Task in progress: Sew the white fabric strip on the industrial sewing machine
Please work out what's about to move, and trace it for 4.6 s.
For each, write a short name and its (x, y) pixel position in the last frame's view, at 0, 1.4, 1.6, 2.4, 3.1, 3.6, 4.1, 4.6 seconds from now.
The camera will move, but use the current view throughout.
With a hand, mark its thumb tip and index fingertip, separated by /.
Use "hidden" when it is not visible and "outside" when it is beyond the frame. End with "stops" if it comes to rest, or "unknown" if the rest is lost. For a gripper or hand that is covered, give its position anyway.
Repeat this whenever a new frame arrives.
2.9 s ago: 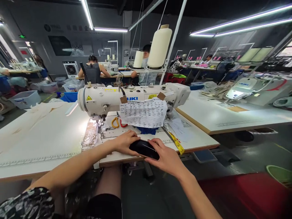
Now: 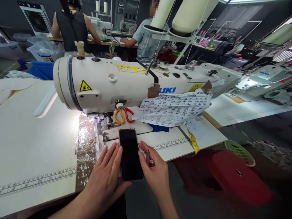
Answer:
smartphone: (130, 154) (132, 153) (132, 153) (127, 152) (135, 144) (133, 133) stops
pointed metal sewing tool: (151, 159) (157, 157) (157, 157) (160, 159) (152, 155) (147, 152) (148, 135) (151, 140)
left hand: (130, 177)/(124, 148) (125, 173)/(125, 148) (126, 174)/(125, 148) (117, 175)/(120, 153) (110, 177)/(120, 154) (111, 178)/(119, 156) (111, 177)/(120, 158) (112, 178)/(120, 159)
right hand: (141, 151)/(140, 143) (148, 150)/(143, 142) (148, 148)/(143, 141) (146, 153)/(147, 145) (130, 162)/(147, 150) (137, 146)/(145, 137) (143, 131)/(139, 124) (146, 134)/(141, 130)

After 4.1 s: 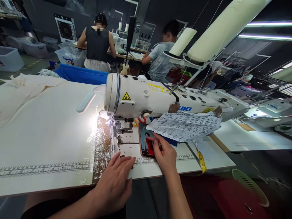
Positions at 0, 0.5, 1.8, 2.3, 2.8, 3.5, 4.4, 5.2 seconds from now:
pointed metal sewing tool: (160, 145) (164, 150) (166, 149) (160, 153) (172, 153) (172, 152) (170, 152) hidden
right hand: (156, 140)/(152, 134) (159, 144)/(155, 139) (162, 144)/(157, 140) (155, 146)/(149, 144) (165, 146)/(159, 144) (166, 145)/(161, 143) (164, 146)/(159, 144) unknown

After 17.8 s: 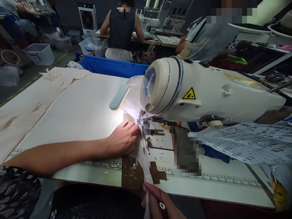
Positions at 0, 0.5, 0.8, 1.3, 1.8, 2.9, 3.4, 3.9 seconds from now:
pointed metal sewing tool: hidden hidden hidden (155, 158) (150, 152) (145, 140) (145, 138) (145, 137)
white fabric strip: (144, 163) (141, 171) (134, 166) (140, 162) (137, 163) (136, 154) stops
left hand: (136, 142)/(134, 138) (137, 129)/(138, 131) (136, 125)/(134, 128) (139, 129)/(136, 130) stops

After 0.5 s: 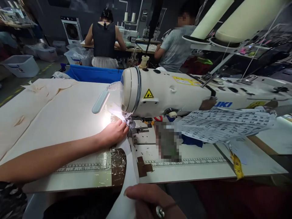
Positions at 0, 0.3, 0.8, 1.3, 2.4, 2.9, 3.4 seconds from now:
pointed metal sewing tool: hidden hidden (138, 151) (133, 147) (130, 138) (130, 136) (130, 135)
white fabric strip: (130, 167) (124, 163) (127, 158) (124, 160) (123, 151) stops

